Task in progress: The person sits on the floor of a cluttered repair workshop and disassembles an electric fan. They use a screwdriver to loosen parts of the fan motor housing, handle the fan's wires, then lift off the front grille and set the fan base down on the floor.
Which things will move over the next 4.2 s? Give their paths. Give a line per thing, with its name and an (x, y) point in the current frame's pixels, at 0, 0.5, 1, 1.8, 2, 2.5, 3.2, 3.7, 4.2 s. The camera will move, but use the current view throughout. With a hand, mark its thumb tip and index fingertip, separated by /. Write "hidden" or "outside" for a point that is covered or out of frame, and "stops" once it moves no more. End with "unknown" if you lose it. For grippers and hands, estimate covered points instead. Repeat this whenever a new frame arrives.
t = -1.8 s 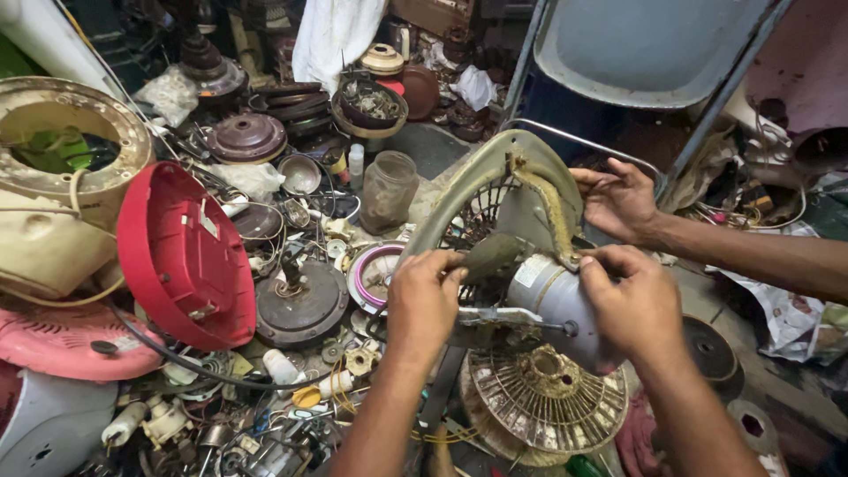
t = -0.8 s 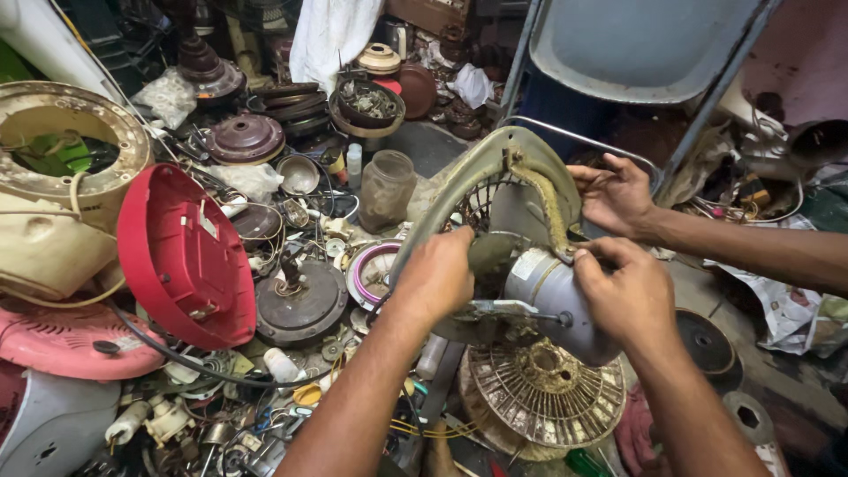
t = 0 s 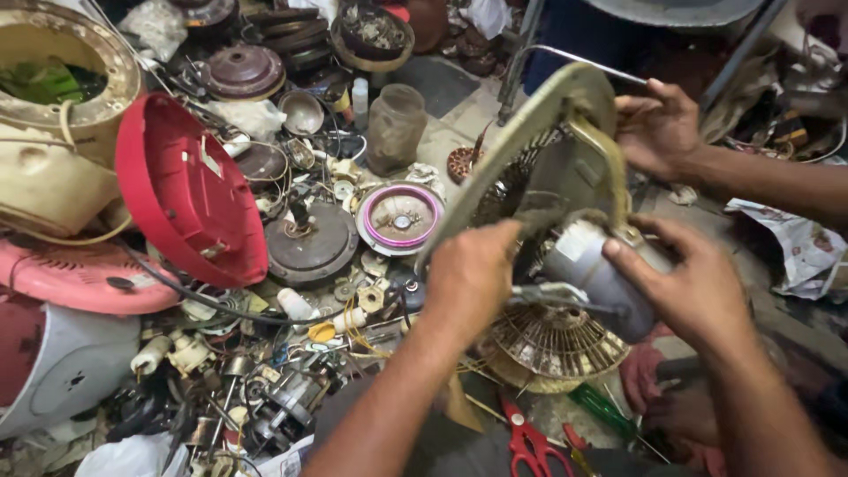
grey electric fan with wire grille and motor: (546, 205) (552, 254) (570, 261) (554, 255) (556, 257) (546, 249) (546, 240) (538, 243) (539, 244)
yellow-handled screwdriver: hidden (584, 456) (584, 456) (574, 440) (572, 436) (563, 429) (559, 265) (536, 271) (526, 272)
left hand: (501, 248)/(513, 233) (500, 319)/(512, 288) (502, 302)/(471, 271) (502, 296)/(458, 261) (498, 300)/(458, 264) (489, 299)/(451, 261) (486, 295)/(444, 257) (480, 297)/(438, 262) (482, 300)/(439, 265)
right hand: (610, 252)/(634, 221) (584, 282)/(593, 266) (632, 305)/(651, 302) (556, 401)/(544, 383) (569, 415)/(574, 393) (563, 448)/(571, 441) (575, 280)/(585, 267) (572, 268)/(576, 277) (558, 276)/(564, 280)

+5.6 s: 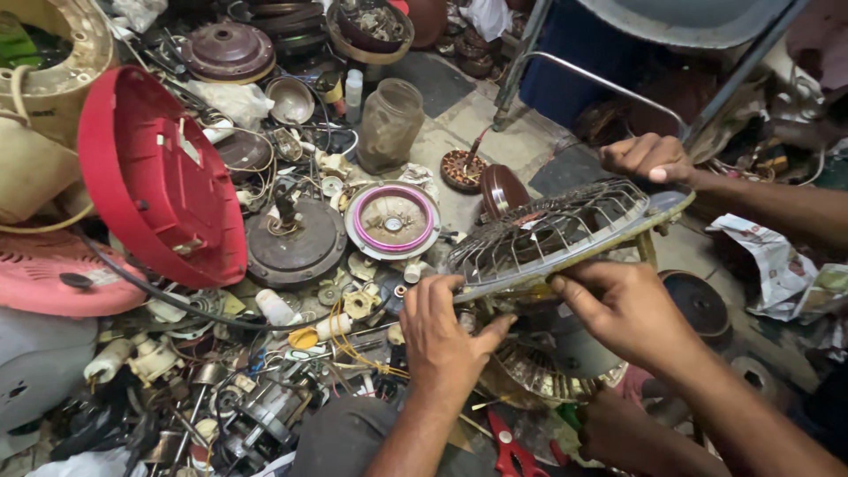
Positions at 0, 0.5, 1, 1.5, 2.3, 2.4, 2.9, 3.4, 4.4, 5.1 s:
yellow-handled screwdriver: (549, 293) (551, 296) (555, 299) (560, 291) (555, 301) (555, 295) (549, 292) hidden hidden (596, 339)
left hand: (507, 320)/(457, 278) (510, 318)/(458, 279) (512, 323)/(455, 284) (511, 322)/(454, 283) (507, 326)/(449, 288) (508, 325)/(450, 289) (505, 323)/(451, 286) (506, 318)/(451, 282) (508, 321)/(455, 283) (548, 360)/(505, 293)
right hand: (560, 286)/(565, 285) (559, 302)/(568, 288) (572, 297)/(578, 297) (576, 296)/(581, 285) (581, 301)/(576, 288) (582, 304)/(572, 285) (574, 298)/(550, 277) (586, 292)/(566, 280) (580, 300)/(549, 286) (621, 352)/(602, 326)

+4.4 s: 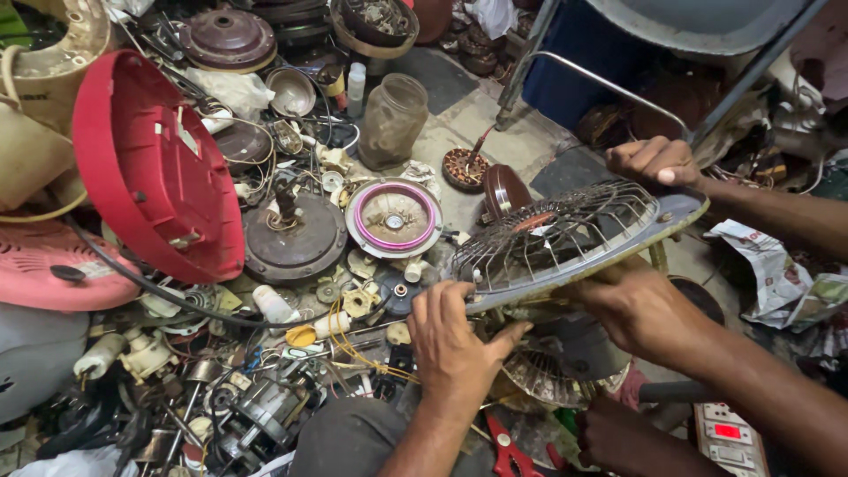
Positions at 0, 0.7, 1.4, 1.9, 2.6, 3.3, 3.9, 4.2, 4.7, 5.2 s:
grey electric fan with wire grille and motor: (572, 262) (578, 269) (578, 269) (578, 269) (578, 269) (580, 259) (631, 276) (734, 297) outside hidden
yellow-handled screwdriver: hidden (614, 348) (616, 414) (647, 390) hidden hidden hidden hidden hidden hidden
left hand: (522, 327)/(469, 286) (569, 371)/(529, 301) (590, 397)/(548, 403) (551, 365)/(551, 349) (518, 358)/(504, 348) (492, 281)/(453, 251) (531, 299)/(496, 241) (611, 340)/(581, 265) outside (506, 354)/(593, 339)
right hand: (593, 307)/(562, 291) (640, 363)/(621, 335) (646, 437)/(624, 404) (676, 413)/(651, 384) (702, 388)/(703, 354) (671, 237)/(665, 240) (758, 280)/(745, 281) outside (641, 289)/(639, 269) outside/(684, 442)

